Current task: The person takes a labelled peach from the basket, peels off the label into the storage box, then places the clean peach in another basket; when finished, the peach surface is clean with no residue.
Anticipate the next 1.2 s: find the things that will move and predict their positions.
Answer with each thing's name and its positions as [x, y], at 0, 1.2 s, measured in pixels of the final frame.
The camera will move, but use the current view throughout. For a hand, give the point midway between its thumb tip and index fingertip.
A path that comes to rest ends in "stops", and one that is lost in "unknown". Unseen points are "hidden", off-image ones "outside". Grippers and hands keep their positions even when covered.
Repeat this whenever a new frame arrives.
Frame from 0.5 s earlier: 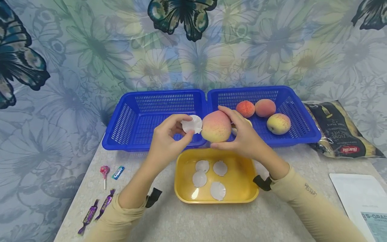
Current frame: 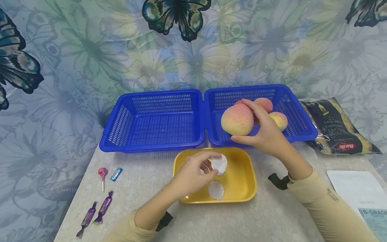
large pink-yellow peach: [237, 120] [256, 127]
round gold sticker with white back: [219, 164] [235, 189]
left hand: [215, 165] [229, 186]
right hand: [231, 119] [250, 126]

